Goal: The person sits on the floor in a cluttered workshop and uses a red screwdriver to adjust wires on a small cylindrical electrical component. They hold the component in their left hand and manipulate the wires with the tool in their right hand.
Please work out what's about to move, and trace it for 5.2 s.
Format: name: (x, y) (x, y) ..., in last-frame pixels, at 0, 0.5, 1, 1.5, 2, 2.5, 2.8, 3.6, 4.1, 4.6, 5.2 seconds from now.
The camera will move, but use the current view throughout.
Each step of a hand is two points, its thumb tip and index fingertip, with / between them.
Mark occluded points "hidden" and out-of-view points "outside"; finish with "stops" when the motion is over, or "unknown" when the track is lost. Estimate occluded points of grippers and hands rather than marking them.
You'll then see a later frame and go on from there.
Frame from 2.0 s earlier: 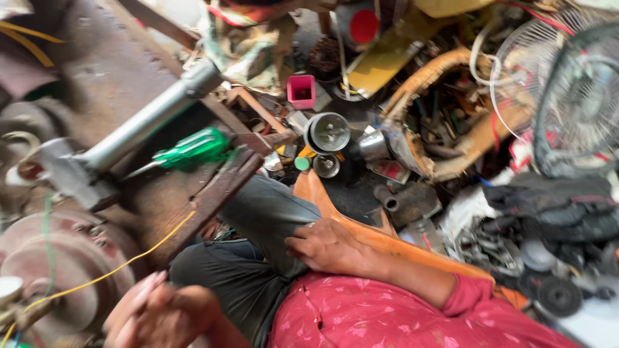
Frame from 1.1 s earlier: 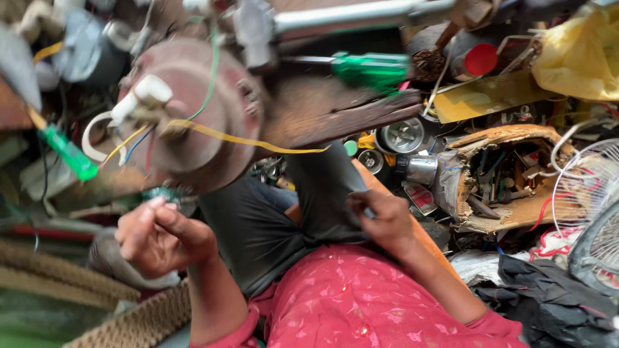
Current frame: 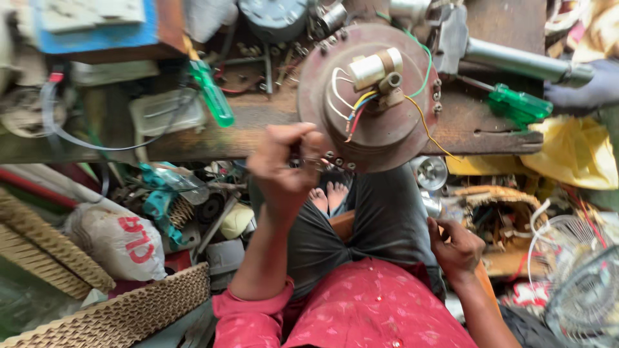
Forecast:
round brown fan motor with white capacitor and wires: (368, 97) (368, 97) (393, 115) (390, 118) (387, 122) (383, 112) (386, 115) (385, 112) (391, 109) stops
left hand: (314, 135)/(305, 128) (352, 150)/(322, 104) (366, 152)/(344, 108) outside outside (362, 50)/(360, 25) (404, 112)/(390, 84) (365, 93)/(330, 91) (343, 109)/(320, 104) (339, 130)/(315, 123) (373, 140)/(351, 109)
right hand: (430, 219)/(437, 224) (425, 185)/(444, 174) (386, 182)/(428, 100) (382, 183)/(422, 109) (378, 187)/(419, 112) (379, 188)/(418, 107) (388, 169)/(419, 114) (420, 138)/(430, 135) (579, 163)/(584, 166) outside outside

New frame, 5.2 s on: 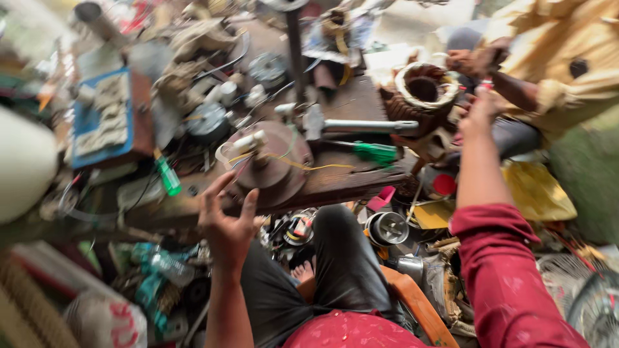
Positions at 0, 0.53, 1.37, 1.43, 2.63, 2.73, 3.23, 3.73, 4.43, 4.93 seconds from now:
red screwdriver: (486, 87) (369, 204) (299, 200) (296, 200) (286, 204) (288, 203) (283, 204) (291, 199) (295, 195) (293, 195)
left hand: (255, 192)/(226, 173) (267, 168)/(242, 132) (265, 167)/(247, 144) (265, 167)/(247, 144) (264, 165)/(244, 140) stops
right hand: (485, 83)/(485, 88) (374, 205)/(382, 193) (322, 208)/(327, 195) (320, 209)/(324, 196) (306, 209)/(303, 203) (307, 207)/(306, 201) (305, 210)/(312, 192) (314, 214)/(322, 200) (314, 209)/(319, 196) (311, 207)/(318, 194)

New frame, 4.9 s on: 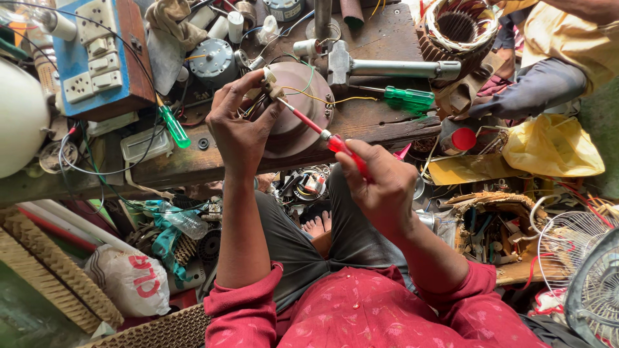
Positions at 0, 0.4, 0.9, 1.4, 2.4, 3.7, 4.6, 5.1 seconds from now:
round brown fan motor with white capacitor and wires: (290, 109) (288, 109) (289, 109) (287, 109) (283, 107) (279, 104) stops
red screwdriver: (327, 135) (326, 138) (328, 140) (330, 139) (338, 141) (357, 148) (307, 89) (305, 107)
left hand: (283, 102)/(263, 71) (283, 103)/(262, 71) (283, 104)/(262, 73) (283, 103)/(263, 72) (283, 100)/(261, 74) (264, 110)/(250, 88) (281, 104)/(276, 97) (278, 106)/(275, 97)
right hand: (339, 154)/(348, 139) (337, 157)/(342, 138) (343, 163)/(355, 140) (343, 163)/(358, 144) (351, 159)/(359, 146) (344, 152)/(351, 138) (290, 101)/(295, 101) (305, 107)/(290, 94)

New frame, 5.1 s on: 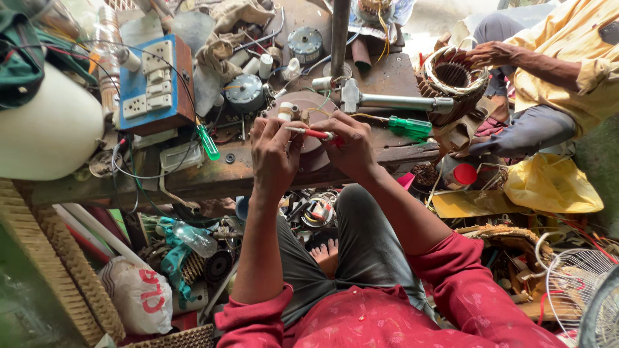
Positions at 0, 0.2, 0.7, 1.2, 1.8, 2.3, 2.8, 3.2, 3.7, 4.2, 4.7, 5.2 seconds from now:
red screwdriver: (327, 136) (327, 135) (336, 134) (336, 133) (337, 137) (330, 134) (361, 141) (349, 131) (310, 110) (323, 113) (363, 151) (360, 146)
right hand: (327, 137)/(316, 125) (325, 136)/(315, 129) (319, 129)/(317, 118) (313, 131)/(313, 123) (314, 135)/(314, 123) (313, 131)/(316, 123) (358, 152)/(368, 141) (346, 144)/(354, 127) (308, 123)/(307, 108) (325, 128)/(336, 113) (369, 163)/(376, 148) (368, 158)/(372, 143)

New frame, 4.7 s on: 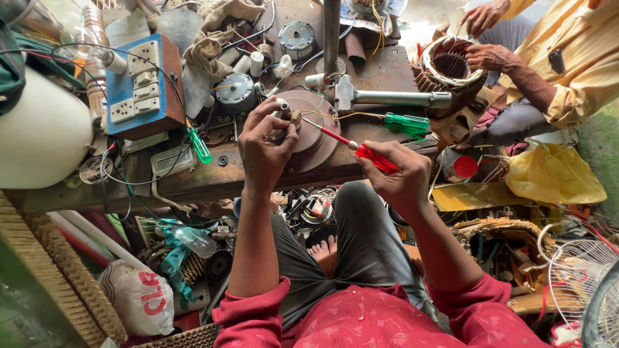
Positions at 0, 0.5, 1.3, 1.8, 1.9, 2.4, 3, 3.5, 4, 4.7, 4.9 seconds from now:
right hand: (361, 158)/(367, 143) (359, 153)/(363, 138) (355, 153)/(370, 129) (355, 154)/(366, 143) (355, 154)/(367, 146) (353, 151)/(363, 146) (351, 148)/(366, 144) (352, 154)/(361, 142) (349, 152)/(361, 146) (352, 154)/(363, 139) (350, 161)/(359, 149)

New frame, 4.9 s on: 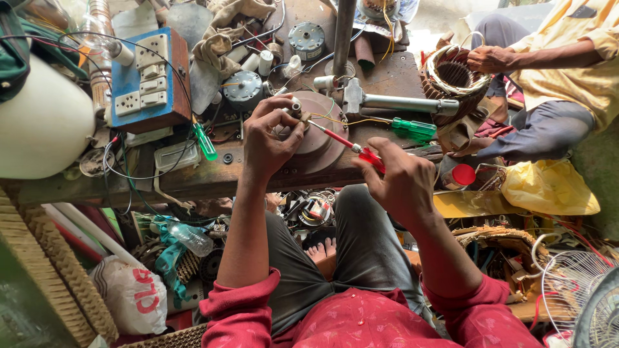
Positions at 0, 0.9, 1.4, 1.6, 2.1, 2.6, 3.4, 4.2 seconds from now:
red screwdriver: (357, 149) (355, 152) (354, 150) (355, 152) (353, 153) (352, 153) (352, 151) (344, 153)
left hand: (302, 124)/(298, 124) (301, 124)/(290, 106) (302, 123)/(298, 96) (304, 124)/(300, 98) (301, 125)/(298, 97) (301, 124)/(298, 97) (301, 127)/(299, 99) (295, 144)/(294, 134)
right hand: (359, 160)/(369, 149) (356, 162)/(364, 147) (354, 163)/(363, 148) (352, 162)/(363, 150) (359, 165)/(364, 155) (357, 164)/(363, 150) (352, 162)/(364, 146) (328, 155)/(338, 149)

